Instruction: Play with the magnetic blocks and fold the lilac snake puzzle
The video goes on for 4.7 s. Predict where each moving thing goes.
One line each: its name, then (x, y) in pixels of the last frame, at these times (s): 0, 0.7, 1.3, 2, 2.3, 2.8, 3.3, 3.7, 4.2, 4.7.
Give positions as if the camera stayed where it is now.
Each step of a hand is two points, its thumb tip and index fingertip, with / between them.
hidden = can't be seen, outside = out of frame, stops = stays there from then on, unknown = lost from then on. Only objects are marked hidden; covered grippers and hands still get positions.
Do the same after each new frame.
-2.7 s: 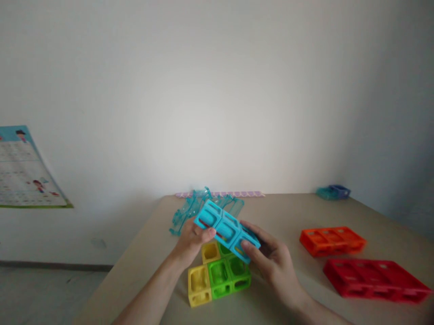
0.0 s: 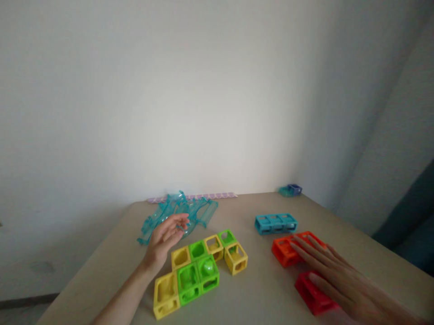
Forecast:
red magnetic block row: (325, 292) (309, 281) (319, 273) stops
yellow magnetic cube: (166, 295) (166, 295) (166, 295) (146, 280) (143, 282) (144, 298) stops
green magnetic cube: (189, 283) (189, 283) (189, 283) (168, 276) (166, 276) (169, 287) stops
green magnetic cube with dome: (208, 274) (208, 274) (208, 274) (190, 271) (187, 269) (190, 277) stops
yellow magnetic cube: (180, 258) (180, 258) (182, 253) (167, 250) (163, 248) (167, 253) (168, 252) (167, 249) (174, 247) (168, 249)
green magnetic cube: (198, 251) (198, 251) (197, 251) (185, 247) (182, 243) (184, 243) (185, 241) (182, 236) (182, 229) (177, 232)
yellow magnetic cube: (214, 246) (214, 246) (214, 246) (203, 244) (201, 240) (201, 235) (201, 232) (196, 223) (189, 213) (184, 216)
green magnetic cube: (227, 238) (227, 238) (227, 238) (220, 242) (218, 236) (221, 230) (232, 221) (232, 216) (220, 224) (215, 229)
yellow magnetic cube: (236, 257) (236, 257) (236, 257) (223, 263) (223, 258) (223, 250) (227, 237) (220, 226) (204, 219) (200, 223)
left hand: (182, 230)/(185, 217) (182, 231)/(187, 221) (192, 261)/(202, 241) (168, 249)/(179, 241) (166, 242)/(184, 230) (173, 244)/(189, 228) (172, 244)/(189, 228) (170, 240)/(184, 218) (175, 238)/(181, 213) (180, 233)/(178, 212)
right hand: (311, 276)/(294, 245) (296, 267)/(284, 239) (262, 260)/(247, 236) (218, 226)/(212, 236) (213, 229)/(208, 232) (220, 222)/(217, 227) (235, 214)/(231, 216) (233, 213)/(228, 217) (215, 226)/(215, 216) (206, 232)/(208, 222)

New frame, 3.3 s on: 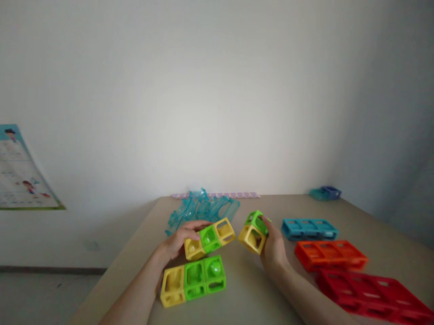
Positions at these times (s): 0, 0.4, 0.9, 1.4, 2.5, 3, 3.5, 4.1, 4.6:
yellow magnetic cube: (194, 246) (193, 244) (199, 242) (194, 244) (212, 229) (225, 231) (227, 232) (225, 231) (229, 230)
green magnetic cube: (210, 238) (206, 232) (206, 226) (201, 228) (198, 221) (209, 225) (202, 219) (186, 229) (192, 234)
yellow magnetic cube: (224, 231) (219, 221) (213, 211) (208, 214) (184, 212) (193, 217) (193, 209) (196, 218) (198, 216)
green magnetic cube: (257, 222) (257, 217) (245, 224) (240, 229) (235, 250) (229, 255) stops
yellow magnetic cube: (252, 238) (244, 226) (228, 218) (224, 222) (192, 199) (198, 203) (204, 200) (208, 213) (210, 212)
left hand: (197, 239)/(212, 225) (195, 235)/(208, 215) (200, 234)/(205, 210) (205, 229)/(202, 208) (191, 210)/(190, 202) (201, 223)/(199, 206) (192, 212)/(196, 200) (188, 215)/(200, 206) (189, 218)/(199, 205)
right hand: (261, 216)/(256, 217) (259, 214)/(253, 218) (240, 225)/(239, 215) (231, 231)/(232, 221) (239, 250)/(232, 241) (228, 238)/(226, 232) (231, 237)/(225, 229) (234, 239)/(229, 225) (229, 237)/(233, 243)

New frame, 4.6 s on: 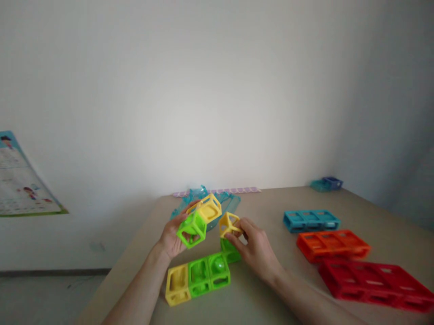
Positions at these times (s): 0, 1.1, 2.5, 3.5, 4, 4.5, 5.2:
yellow magnetic cube: (178, 285) (178, 285) (180, 267) (206, 222) (207, 222) (208, 222) (201, 213)
green magnetic cube: (199, 277) (199, 277) hidden (222, 244) (221, 243) (220, 242) (210, 238)
yellow magnetic cube: (230, 226) (227, 224) (213, 205) (219, 202) (222, 206) (223, 207) (214, 204)
green magnetic cube: (192, 231) (199, 237) (196, 218) (189, 210) (192, 208) (193, 208) (185, 200)
yellow magnetic cube: (197, 213) hidden hidden hidden hidden hidden (187, 215)
yellow magnetic cube: (210, 209) (212, 214) (199, 200) (204, 198) (209, 202) (211, 203) (201, 201)
left hand: (189, 215)/(198, 202) (199, 221)/(209, 214) (189, 204)/(199, 198) (195, 208)/(207, 203) (186, 210)/(210, 211) (208, 228)/(211, 219) (197, 214)/(201, 204)
right hand: (230, 233)/(234, 238) (222, 244)/(229, 215) (187, 278)/(185, 260) (211, 221)/(224, 205) unknown

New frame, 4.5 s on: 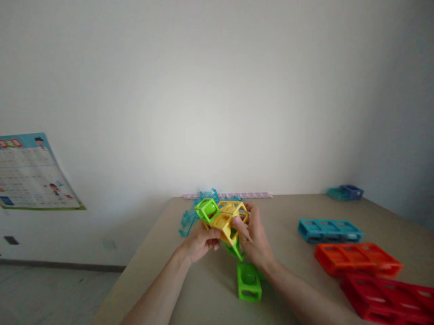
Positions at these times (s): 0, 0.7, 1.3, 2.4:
yellow magnetic cube: (226, 226) (219, 216) (215, 210) (220, 216)
green magnetic cube: (235, 247) (225, 242) (222, 259) (229, 252)
yellow magnetic cube: (238, 211) (228, 208) (212, 197) (216, 199)
green magnetic cube: (207, 211) (200, 203) (197, 206) (245, 233)
yellow magnetic cube: (225, 207) (215, 204) hidden (201, 201)
left hand: (223, 232)/(225, 223) (212, 217)/(215, 208) (213, 215)/(196, 202) (218, 224)/(196, 203)
right hand: (234, 217)/(239, 205) (223, 243)/(236, 199) (229, 257)/(219, 213) (244, 236)/(246, 230)

